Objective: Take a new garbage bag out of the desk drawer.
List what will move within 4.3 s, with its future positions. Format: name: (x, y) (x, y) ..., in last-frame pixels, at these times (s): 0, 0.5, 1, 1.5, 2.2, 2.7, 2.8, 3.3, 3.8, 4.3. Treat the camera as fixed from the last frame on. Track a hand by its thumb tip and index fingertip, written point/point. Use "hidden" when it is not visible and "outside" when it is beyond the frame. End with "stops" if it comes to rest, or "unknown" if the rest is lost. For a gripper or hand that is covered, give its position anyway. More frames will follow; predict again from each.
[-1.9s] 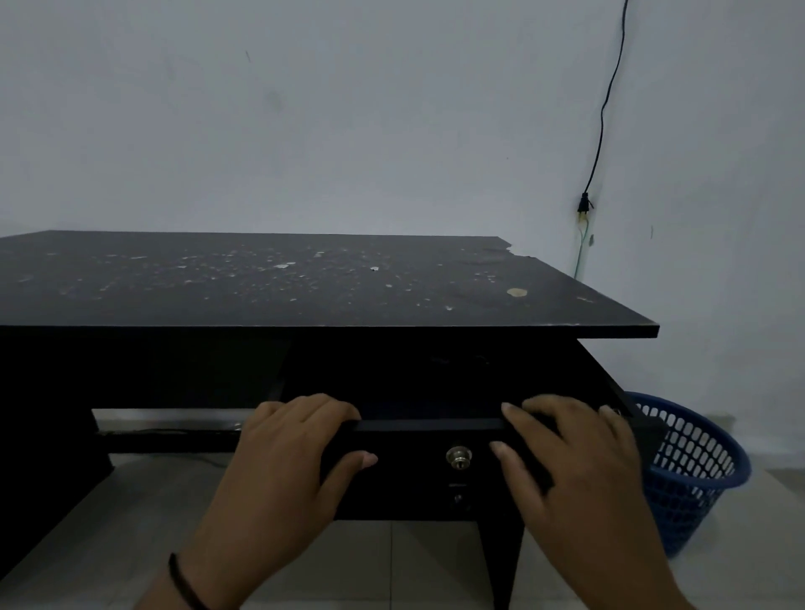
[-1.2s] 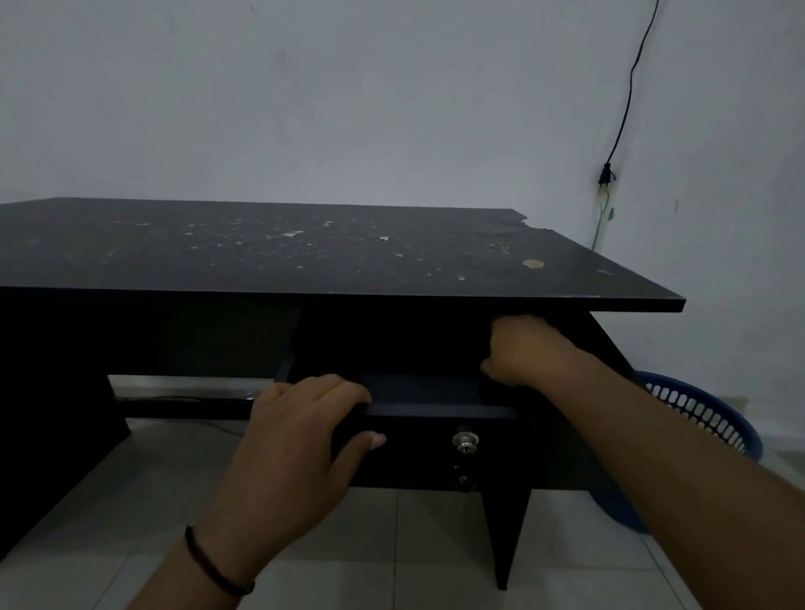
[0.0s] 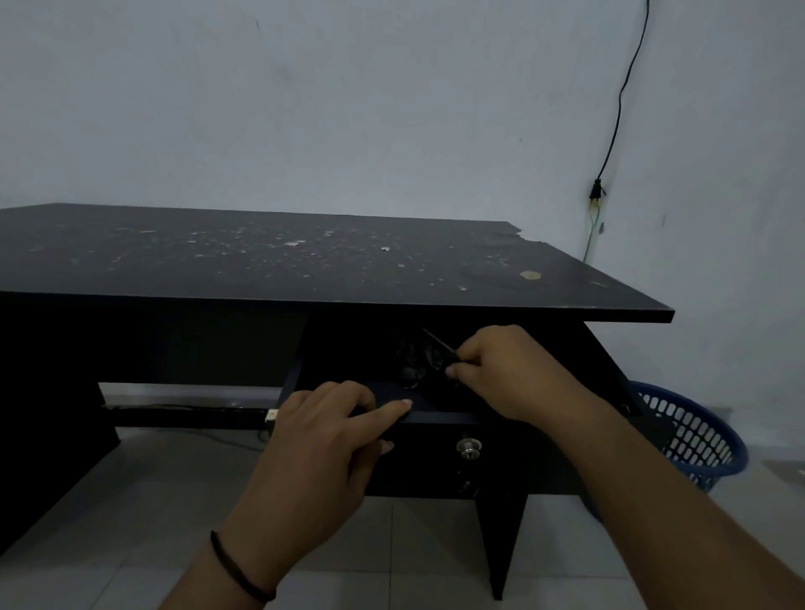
black desk drawer with lock: (462, 450) (462, 450) (463, 454) (463, 454) (463, 454) (463, 454) (463, 454) (463, 454) (460, 424) (450, 365)
black garbage bag: (430, 358) (419, 369) (418, 366) (447, 364) (446, 376) (390, 219) (403, 230) (420, 244) (431, 240) (429, 239)
left hand: (382, 442)/(403, 407) (383, 443)/(404, 406) (390, 442)/(395, 357) (453, 382)/(478, 317) (424, 363)/(456, 353) (340, 165)/(330, 203) (363, 202)/(358, 190) (387, 307)/(409, 277) (384, 286)/(402, 281) (393, 288)/(408, 278)
right hand: (447, 366)/(472, 387) (449, 395)/(459, 397) (475, 354)/(510, 285) (487, 368)/(516, 293) (491, 367)/(516, 295) (516, 343)/(524, 288) (515, 343)/(522, 289) (471, 407)/(488, 374) (466, 410)/(479, 375) (457, 357)/(466, 371)

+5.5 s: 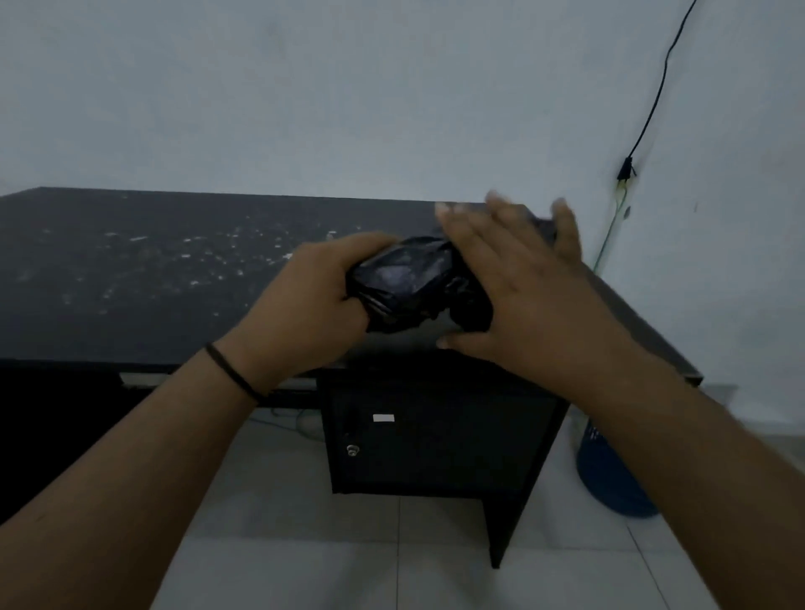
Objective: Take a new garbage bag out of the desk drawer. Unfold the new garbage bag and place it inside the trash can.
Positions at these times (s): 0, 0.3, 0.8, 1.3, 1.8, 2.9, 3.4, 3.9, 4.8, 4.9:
black garbage bag: (419, 282) (526, 10) hidden hidden outside outside outside (780, 261) (782, 296) (796, 304)
left hand: (386, 283)/(414, 255) outside unknown
right hand: (447, 338)/(449, 210) (607, 47)/(568, 22) unknown

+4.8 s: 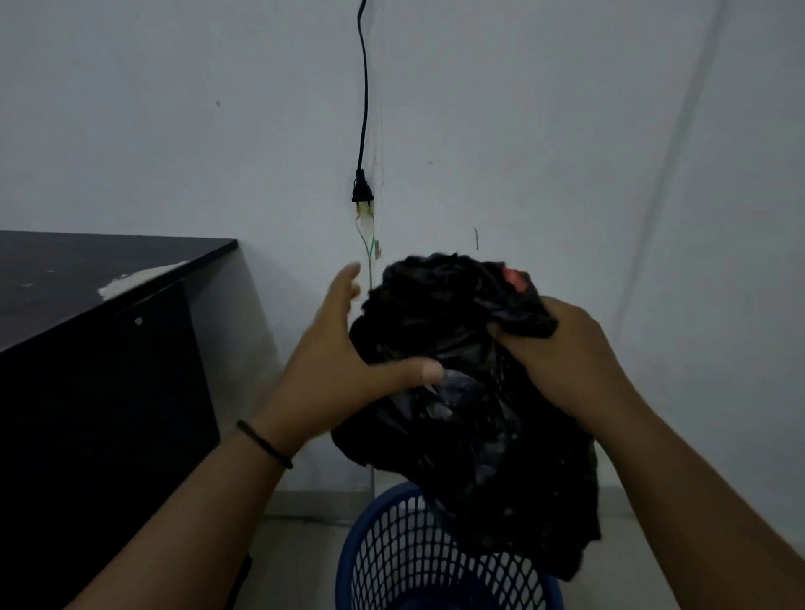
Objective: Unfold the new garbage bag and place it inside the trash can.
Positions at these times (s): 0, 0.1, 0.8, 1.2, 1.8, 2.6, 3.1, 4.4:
black garbage bag: (475, 402) (492, 422) (524, 436) (497, 404) (504, 415) (455, 336) (465, 361) (537, 491)
left hand: (449, 381)/(389, 251) (474, 425)/(408, 283) (420, 337)/(438, 329) (388, 291)/(412, 284) (591, 468)/(514, 317) (411, 277)/(428, 268) (421, 320)/(418, 297) (547, 406)/(541, 370)
right hand: (488, 313)/(496, 332) (497, 316)/(495, 319) (547, 346)/(545, 321) (645, 299)/(597, 279) (540, 341)/(528, 352) (455, 293)/(462, 240) (456, 310)/(453, 306) (622, 484)/(624, 442)

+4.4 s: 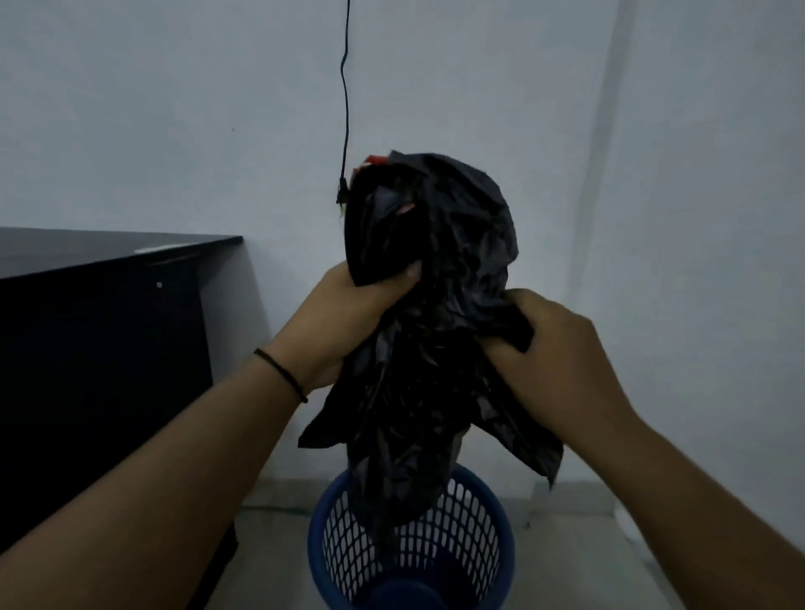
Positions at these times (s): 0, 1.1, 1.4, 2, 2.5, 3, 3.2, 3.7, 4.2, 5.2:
black garbage bag: (425, 340) (453, 400) (420, 396) (403, 379) (458, 433) (548, 473) (552, 518) (490, 464) (471, 511) (422, 551)
left hand: (423, 271)/(427, 260) (403, 382)/(403, 376) (416, 285)/(409, 265) (437, 323)/(428, 303) (312, 330)/(314, 310) (371, 449)/(344, 418) (436, 573)/(450, 516) (361, 482)/(359, 491) (386, 571)/(404, 499) (371, 598)/(366, 594)
right hand: (477, 328)/(486, 310) (509, 309)/(506, 323) (431, 326)/(428, 318) (464, 307)/(432, 311) (589, 312)/(591, 330) (550, 294)/(556, 303) (507, 366)/(514, 367) (492, 320)/(484, 323) (484, 381)/(475, 382) (473, 480)/(476, 496)

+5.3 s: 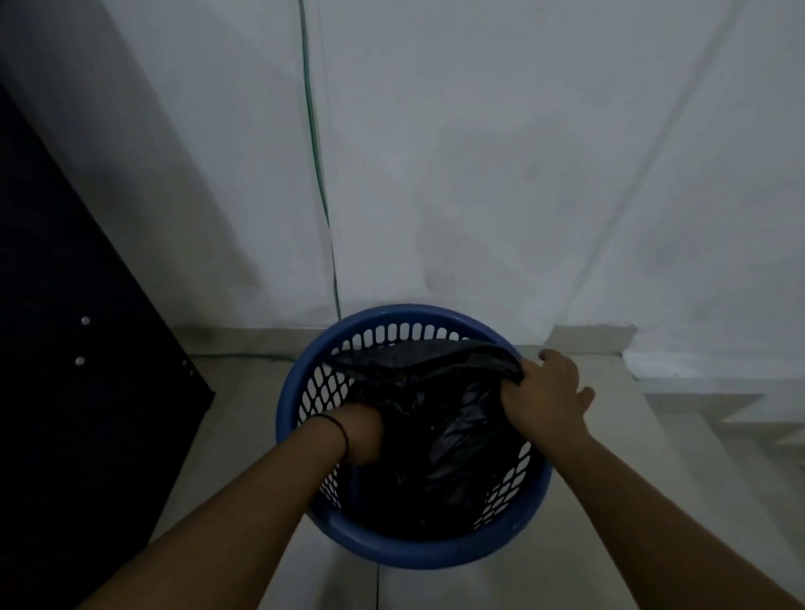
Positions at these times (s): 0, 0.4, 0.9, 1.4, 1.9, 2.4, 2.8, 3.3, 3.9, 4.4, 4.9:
black garbage bag: (434, 434) (438, 459) (459, 545) outside outside (488, 522) (470, 583) outside outside (489, 492) (468, 465)
blue plastic mesh trash can: (414, 436) (428, 447) (446, 539) outside stops
left hand: (372, 449)/(363, 461) (303, 421)/(307, 398) (308, 487)/(301, 442) (532, 496)/(563, 528) (522, 456)/(489, 415) (163, 355)/(190, 352) (225, 407)/(245, 401) (242, 463)/(205, 392) (444, 544)/(409, 525) (424, 473)/(409, 418) (404, 462)/(408, 421)
right hand: (503, 378)/(503, 372) (512, 443)/(541, 435) (547, 486)/(556, 519) (536, 500)/(491, 443) (509, 457)/(496, 466) (782, 407)/(778, 404) (476, 557)/(485, 510) (473, 609)/outside (557, 419)/(556, 438) (513, 361)/(509, 289) (483, 450)/(485, 414)

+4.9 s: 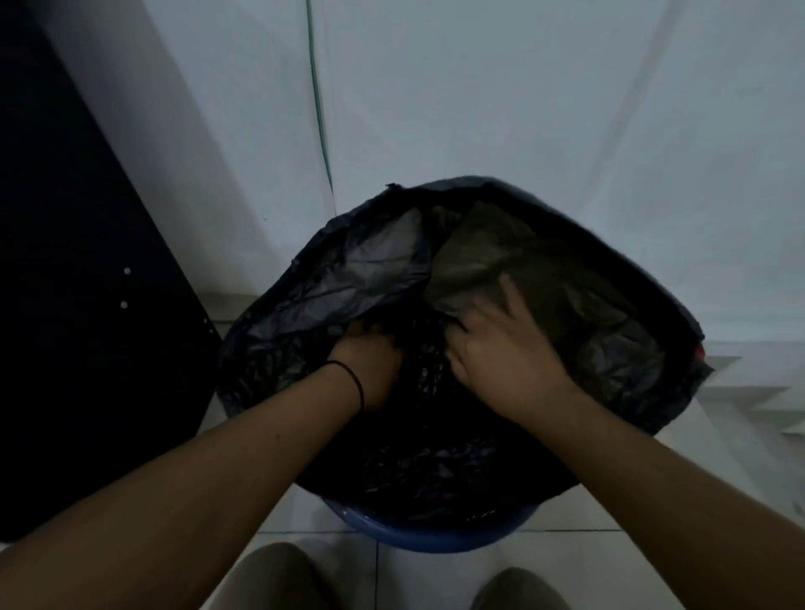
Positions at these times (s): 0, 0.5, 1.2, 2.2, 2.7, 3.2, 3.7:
black garbage bag: (447, 365) (465, 422) (472, 406) (431, 381) (437, 402) (437, 405) (437, 429)
left hand: (398, 379)/(402, 351) (376, 396)/(374, 368) (413, 350)/(397, 346) (349, 311)/(362, 327) (304, 322)/(306, 322) (365, 495)/(368, 478) (363, 600)/outside
right hand: (461, 362)/(463, 336) (483, 384)/(479, 336) (468, 411)/(459, 389) (509, 307)/(489, 332) (532, 279)/(497, 319) (486, 503)/(481, 448) (520, 603)/outside

